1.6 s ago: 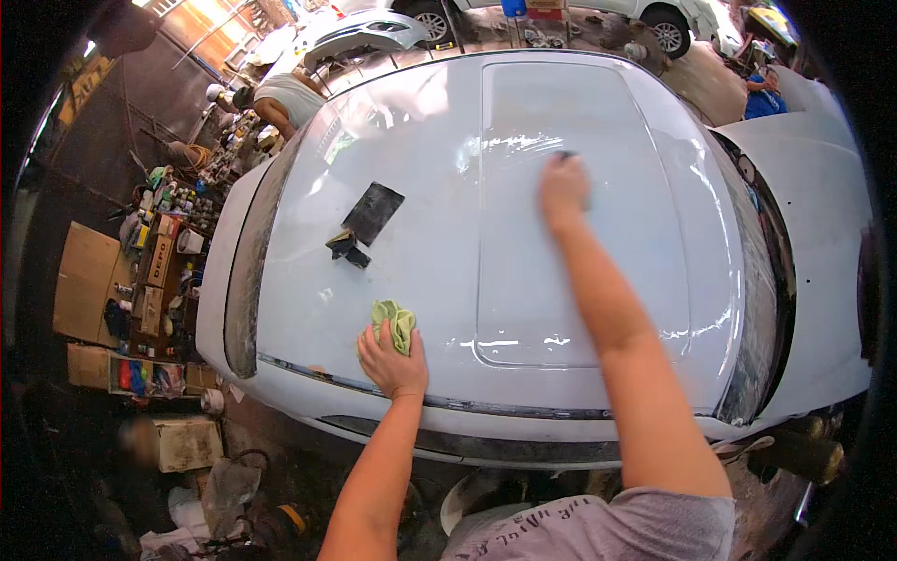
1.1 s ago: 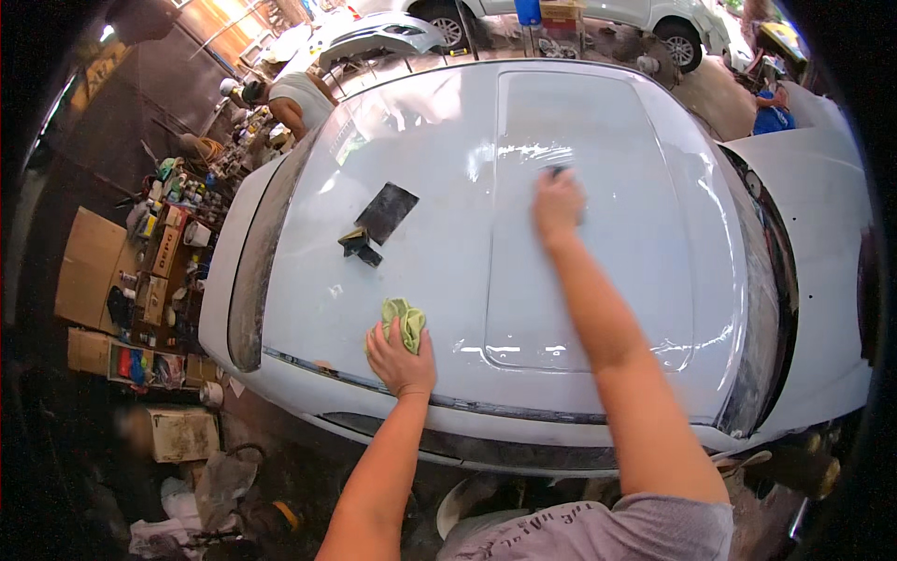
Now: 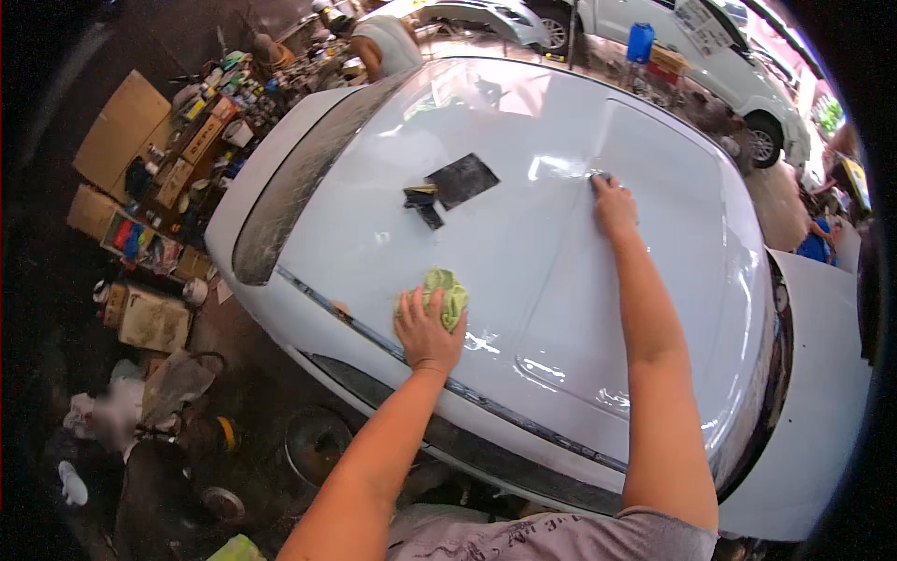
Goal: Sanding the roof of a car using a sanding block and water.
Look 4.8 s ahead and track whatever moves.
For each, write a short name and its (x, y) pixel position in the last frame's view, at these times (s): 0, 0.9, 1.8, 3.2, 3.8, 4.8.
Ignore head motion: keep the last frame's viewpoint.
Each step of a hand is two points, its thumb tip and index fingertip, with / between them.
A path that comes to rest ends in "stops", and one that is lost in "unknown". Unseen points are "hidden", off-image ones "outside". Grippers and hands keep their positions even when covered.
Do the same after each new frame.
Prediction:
dark sanding block: (601, 180) (653, 387) (664, 391) stops
right hand: (603, 198)/(595, 180) (647, 411)/(650, 384) (654, 409)/(670, 396) stops

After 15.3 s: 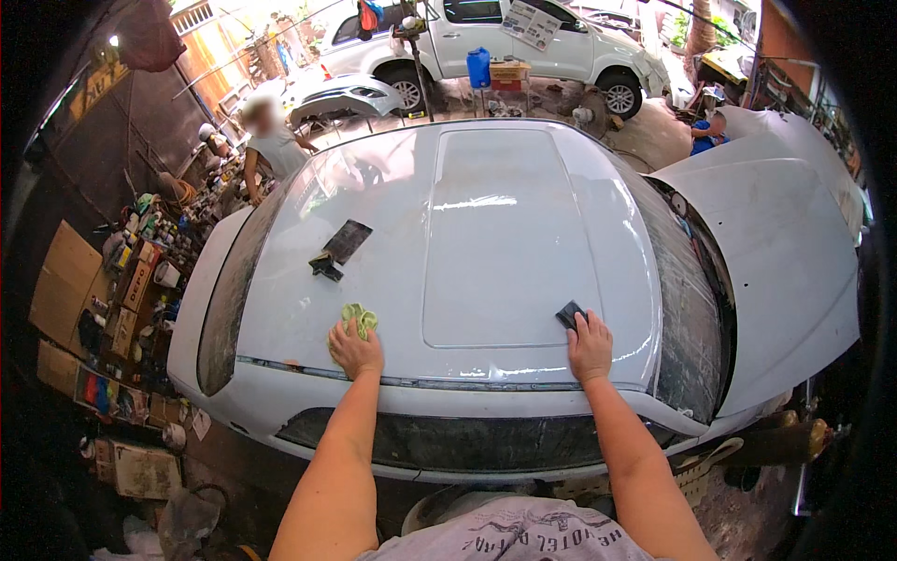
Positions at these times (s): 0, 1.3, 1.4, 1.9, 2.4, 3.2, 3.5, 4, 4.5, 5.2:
dark sanding block: (572, 316) (571, 315) (571, 315) (572, 315) (572, 315) (572, 314) (572, 316) (571, 315) (573, 315) (581, 533)
right hand: (571, 333)/(579, 315) (571, 333)/(580, 315) (571, 333)/(580, 315) (572, 332)/(580, 314) (572, 333)/(580, 315) (572, 333)/(580, 314) (571, 333)/(580, 314) (572, 333)/(581, 314) (572, 330)/(580, 314) (569, 555)/(582, 549)

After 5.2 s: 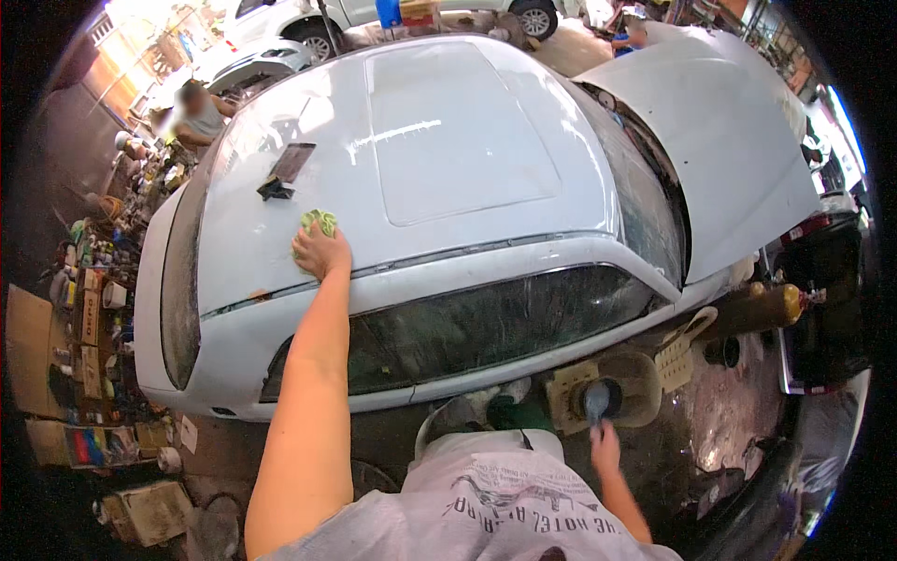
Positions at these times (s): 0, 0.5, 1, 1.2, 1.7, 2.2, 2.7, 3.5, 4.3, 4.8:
dark sanding block: (597, 404) (591, 428) (586, 448) hidden hidden hidden hidden hidden hidden hidden
light green cloth: (318, 226) (333, 243) (339, 251) stops
left hand: (334, 231)/(313, 224) (341, 256)/(329, 242) (347, 264)/(337, 251) (350, 266)/(339, 253) (357, 267)/(342, 257) (358, 267)/(340, 255) (358, 267)/(340, 255) (356, 266)/(338, 254) (357, 266)/(338, 255) (378, 256)/(339, 247)
right hand: (594, 430)/(603, 421) (575, 477)/(580, 475) (574, 455)/(592, 445) (566, 483)/(585, 477) (571, 480)/(586, 480) (567, 481)/(579, 482) (573, 481)/(585, 482) (569, 480)/(582, 479) (575, 476)/(590, 472) (577, 476)/(593, 472)

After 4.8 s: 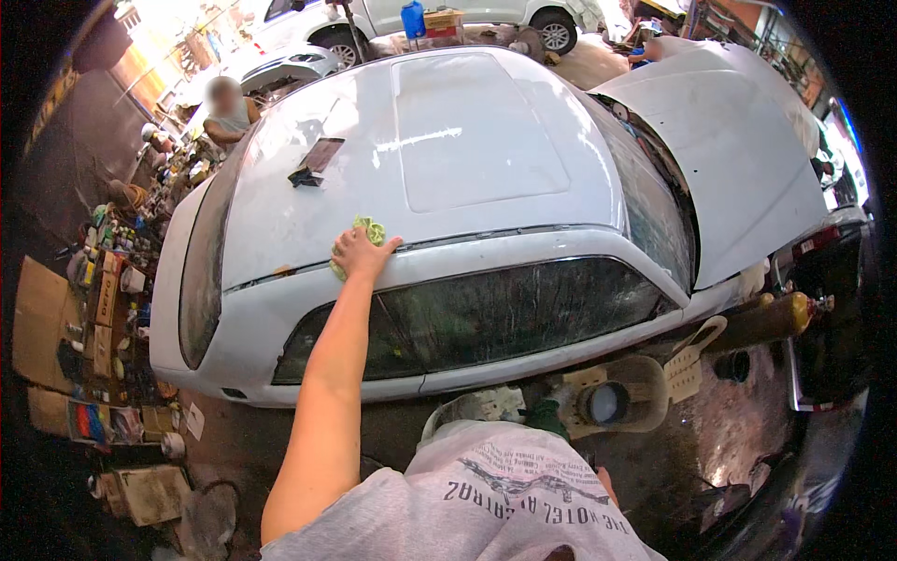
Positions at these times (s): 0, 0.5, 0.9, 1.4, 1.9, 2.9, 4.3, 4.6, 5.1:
dark sanding block: hidden hidden hidden hidden hidden (608, 398) (627, 497) (635, 492) (609, 442)
light green cloth: (364, 236) (414, 219) (427, 216) (400, 224) (357, 235) (370, 228) (606, 494) (614, 486) (596, 440)
left hand: (399, 242)/(363, 232) (451, 235)/(417, 209) (454, 239)/(432, 209) (409, 248)/(400, 221) (366, 256)/(354, 233) (381, 234)/(372, 222) (458, 235)/(446, 227) (457, 245)/(446, 242) (419, 238)/(413, 236)
right hand: (581, 472)/(597, 470) (581, 476)/(597, 475) (572, 481)/(587, 481) (569, 483)/(585, 482) (576, 477)/(589, 477) (609, 394)/(608, 392) (628, 488)/(631, 483) (649, 489)/(634, 481) (615, 437)/(604, 440)

